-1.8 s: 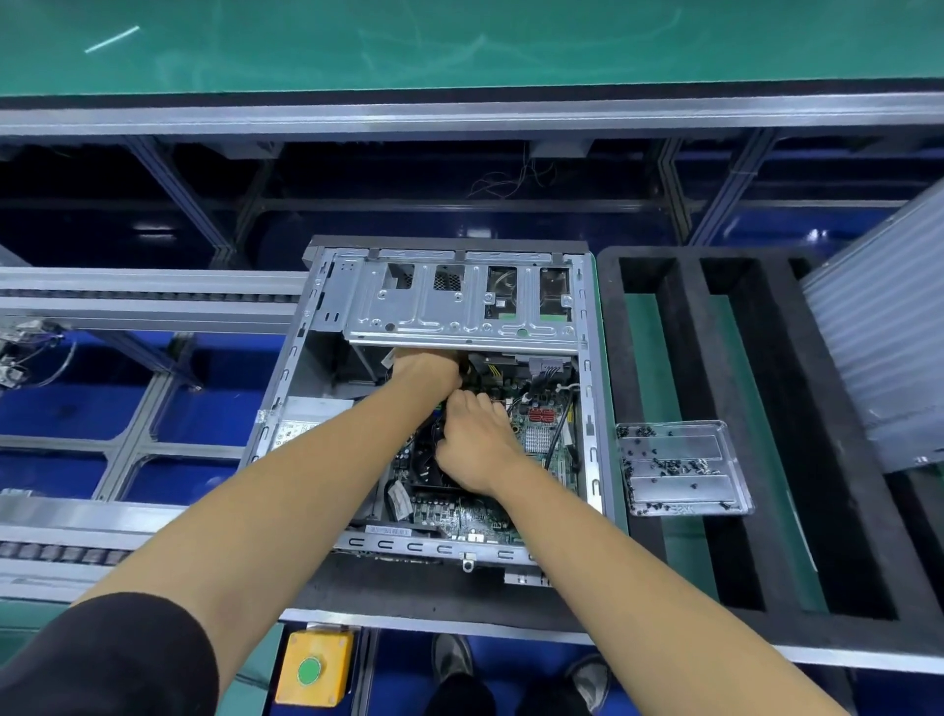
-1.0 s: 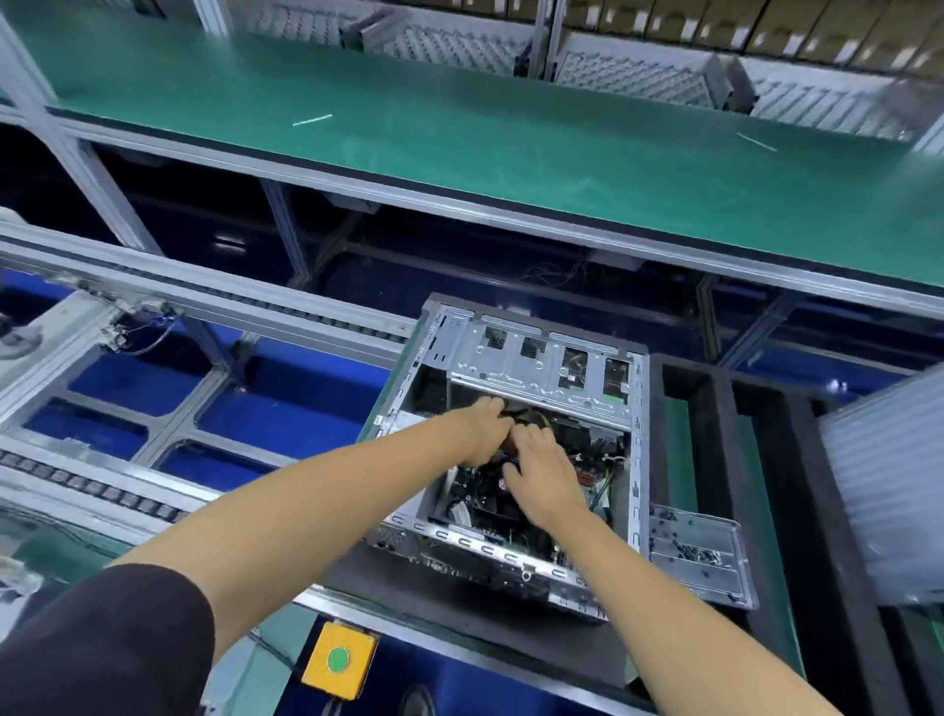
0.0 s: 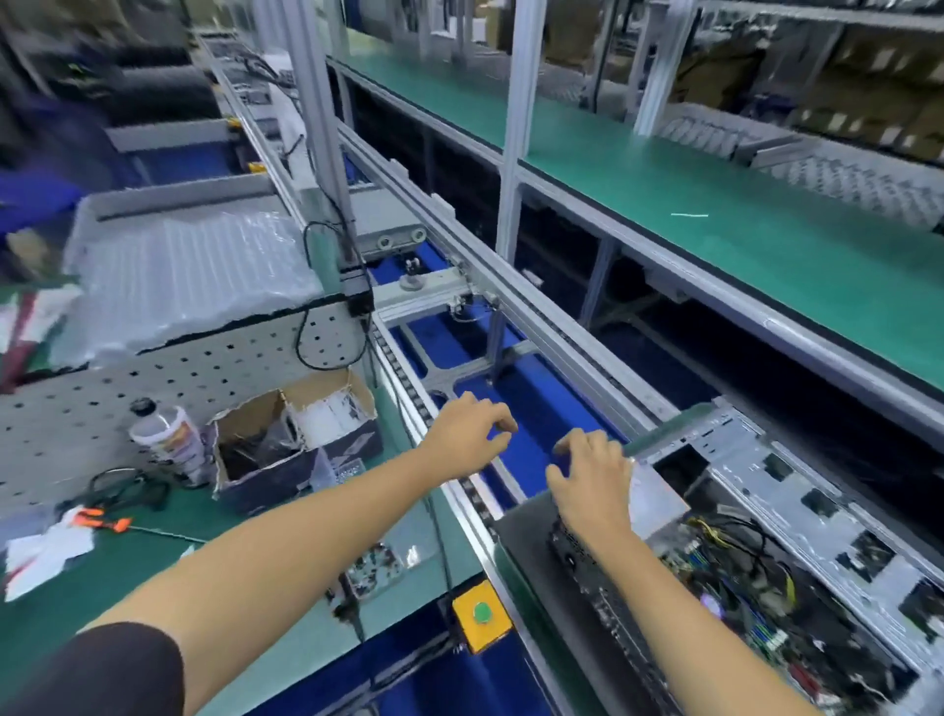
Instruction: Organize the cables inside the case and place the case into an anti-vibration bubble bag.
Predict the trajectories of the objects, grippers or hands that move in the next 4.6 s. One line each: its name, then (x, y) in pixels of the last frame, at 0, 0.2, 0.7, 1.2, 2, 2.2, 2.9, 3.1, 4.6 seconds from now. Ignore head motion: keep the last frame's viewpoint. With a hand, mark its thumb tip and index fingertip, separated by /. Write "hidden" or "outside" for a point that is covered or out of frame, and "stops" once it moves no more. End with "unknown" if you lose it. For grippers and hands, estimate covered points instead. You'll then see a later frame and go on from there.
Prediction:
clear air-column cushion bag: (189, 273) (189, 273) (183, 264) (161, 249) (214, 207) (378, 254) (774, 516) (764, 530) (789, 567)
left hand: (507, 435)/(513, 430) (384, 381)/(389, 371) (167, 342)/(126, 292) (117, 282)/(124, 250) (291, 316)/(246, 293) (422, 366)/(396, 339) (725, 607)/(750, 588) (736, 662)/(751, 619) (763, 514)/(827, 435)
right hand: (554, 467)/(561, 453) (436, 411)/(442, 394) (218, 355)/(211, 332) (230, 314)/(218, 286) (327, 291)/(320, 299) (467, 338)/(464, 342) (860, 674)/(821, 565) (821, 704)/(765, 640) outside

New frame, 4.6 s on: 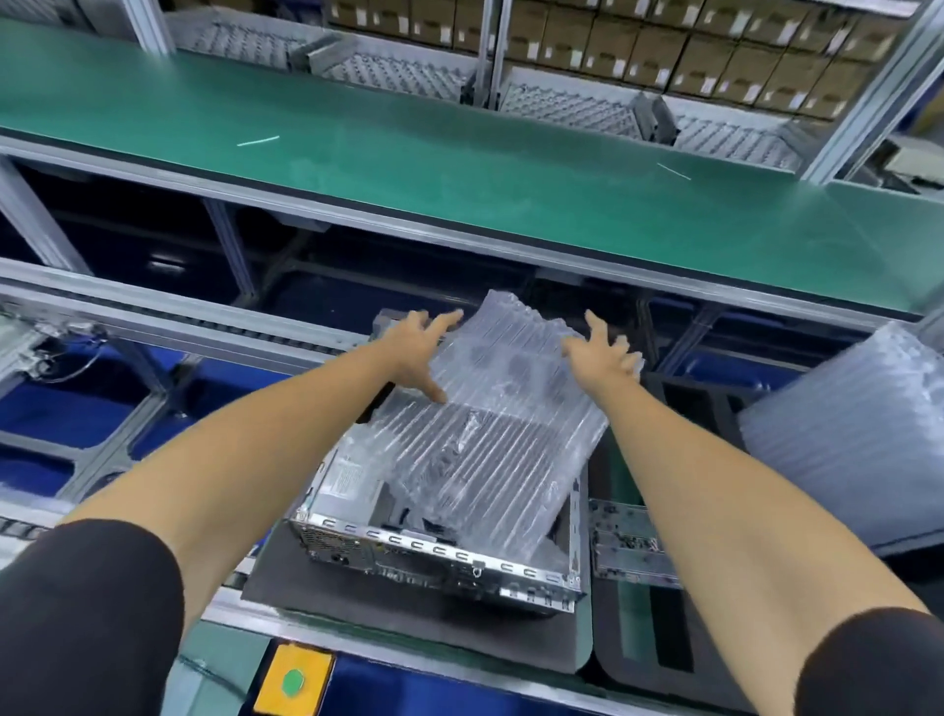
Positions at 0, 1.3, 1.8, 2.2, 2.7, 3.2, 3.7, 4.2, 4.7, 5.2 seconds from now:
clear air-column cushion bag: (484, 425) (495, 356) (467, 394) (454, 425) (443, 456) (439, 467) (450, 470) (450, 456) (457, 466) (465, 477)
left hand: (448, 402)/(454, 310) (466, 308)/(471, 321) (451, 330)/(439, 344) (434, 430)/(424, 416) (431, 379)/(390, 334) (426, 430)/(408, 416) (440, 408)/(425, 417) (377, 406)/(403, 411) (373, 415)/(385, 421) (376, 413)/(381, 424)
right hand: (564, 353)/(589, 316) (578, 333)/(543, 352) (479, 368)/(468, 367) (491, 412)/(478, 366) (516, 481)/(469, 410) (501, 473)/(466, 434) (472, 501)/(490, 477) (486, 496)/(487, 475) (504, 505)/(501, 481) (495, 512)/(493, 515)

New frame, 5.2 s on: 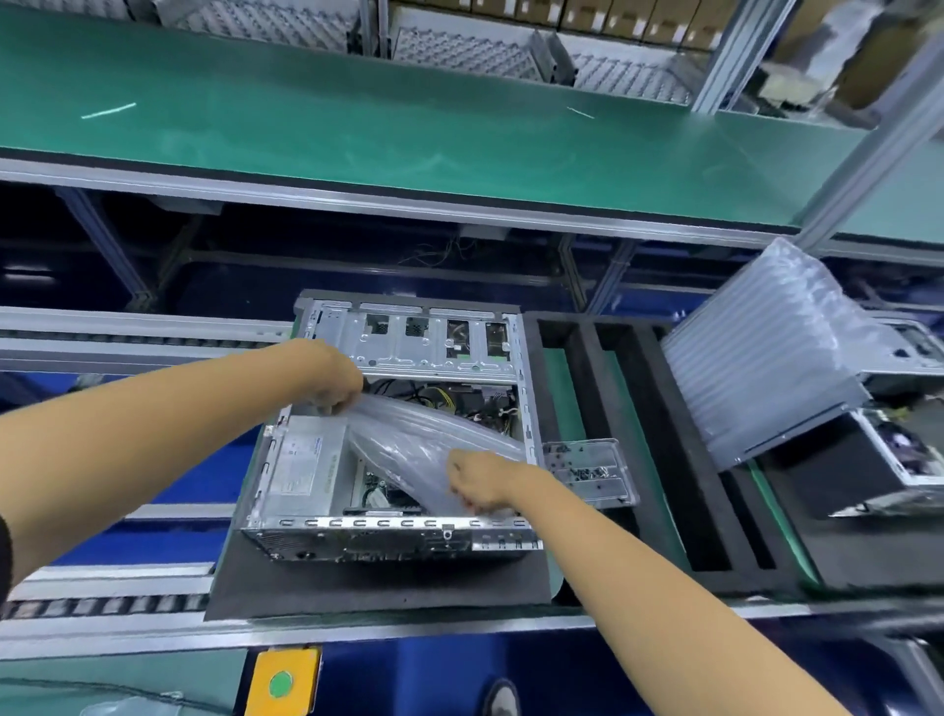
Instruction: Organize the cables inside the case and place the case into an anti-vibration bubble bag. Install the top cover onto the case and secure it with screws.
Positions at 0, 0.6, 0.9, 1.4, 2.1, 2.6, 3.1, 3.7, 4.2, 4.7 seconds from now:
clear air-column cushion bag: (420, 447) (475, 454) (457, 440) (488, 456) (459, 438) stops
clear air-column cushion bag: (767, 351) (767, 351) (767, 351) (767, 351) (716, 342) (711, 323) (726, 237) (392, 247) outside outside
left hand: (316, 400)/(324, 411) (461, 448)/(427, 425) (444, 485)/(439, 424) (468, 442)/(439, 401) (804, 294)/(746, 323) (780, 337)/(747, 324) (740, 218)/(744, 217) (274, 331)/(282, 318) outside outside
right hand: (456, 474)/(455, 478) (494, 453)/(495, 447) (491, 476)/(493, 474) (596, 364)/(595, 345) (783, 318)/(789, 311) (807, 326)/(786, 307) (746, 359)/(769, 282) (534, 332)/(539, 262) outside outside

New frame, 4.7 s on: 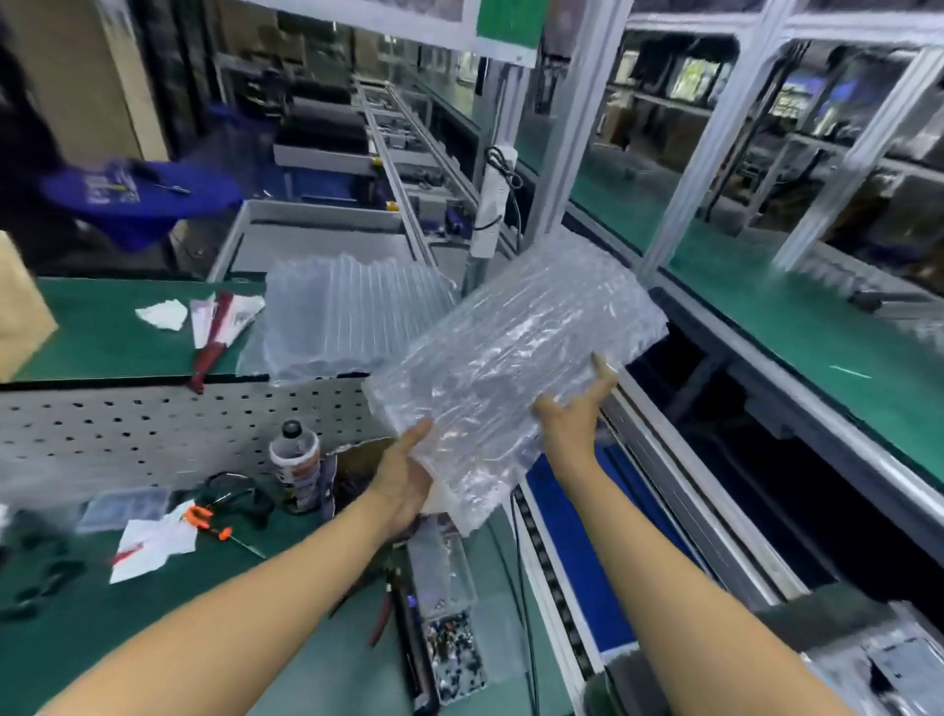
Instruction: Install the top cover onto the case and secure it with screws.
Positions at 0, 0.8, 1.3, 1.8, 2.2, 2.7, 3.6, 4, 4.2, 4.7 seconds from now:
clear air-column cushion bag: (513, 369) (370, 302) (383, 315) hidden hidden hidden hidden hidden hidden hidden
left hand: (441, 424)/(451, 423) (371, 333)/(368, 348) (467, 369)/(477, 386) outside outside unknown
right hand: (544, 408)/(590, 358) (434, 358)/(447, 326) (522, 424)/(517, 414) outside unknown

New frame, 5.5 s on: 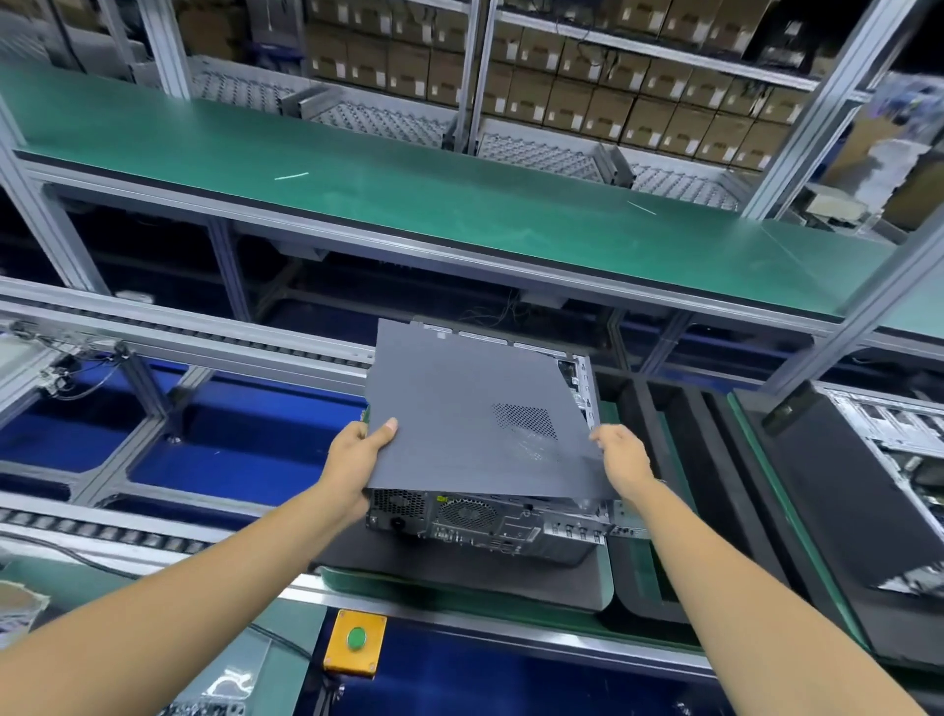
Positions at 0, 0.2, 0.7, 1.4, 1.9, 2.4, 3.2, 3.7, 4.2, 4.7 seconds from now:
gray vented case cover: (479, 416) (488, 427) (474, 424) (500, 444) (508, 444) (503, 443) (494, 434) (491, 428) (489, 422) (491, 417)
left hand: (396, 422)/(370, 445) (416, 443)/(399, 461) (439, 466)/(434, 473) (568, 534)/(532, 543) (510, 533)/(529, 463) (440, 501)/(501, 503) (467, 513)/(509, 501) (450, 497)/(497, 493) (451, 496)/(494, 492) (473, 505)/(491, 452)
right hand: (598, 435)/(590, 436) (623, 419)/(635, 418) (622, 439)/(651, 471) (595, 448)/(615, 422) (582, 457)/(611, 430) (593, 461)/(628, 422) (583, 440)/(621, 396) (585, 439)/(604, 397) (560, 444)/(569, 408) (552, 453)/(567, 420)

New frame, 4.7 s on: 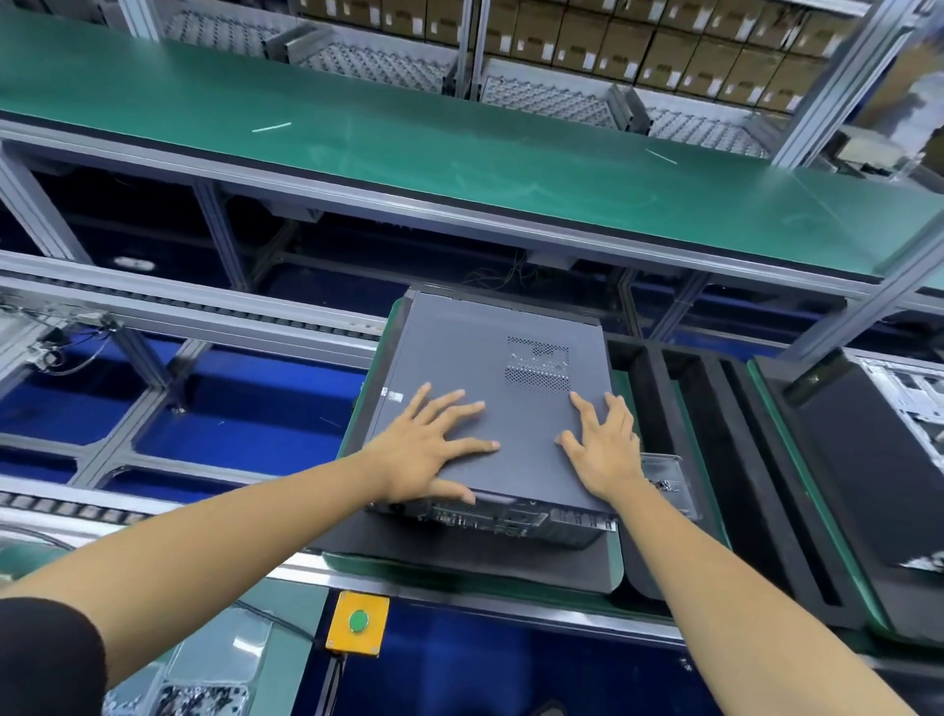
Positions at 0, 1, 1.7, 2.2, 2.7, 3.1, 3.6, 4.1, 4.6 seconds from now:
gray vented case cover: (494, 399) (497, 390) (500, 388) (499, 387) (498, 375) stops
left hand: (475, 495)/(494, 436) (433, 475)/(394, 392) (435, 469)/(404, 382) (427, 468)/(408, 383) (418, 454)/(425, 383) (422, 446)/(436, 392) (556, 453)/(549, 430) (654, 468)/(662, 465) (669, 493)/(671, 482)
right hand: (560, 434)/(577, 397) (574, 499)/(583, 422) (569, 496)/(576, 420) (569, 496)/(578, 419) (576, 483)/(577, 411) (579, 466)/(582, 404) (673, 528)/(679, 517) (689, 513)/(688, 495) (688, 514)/(685, 490)

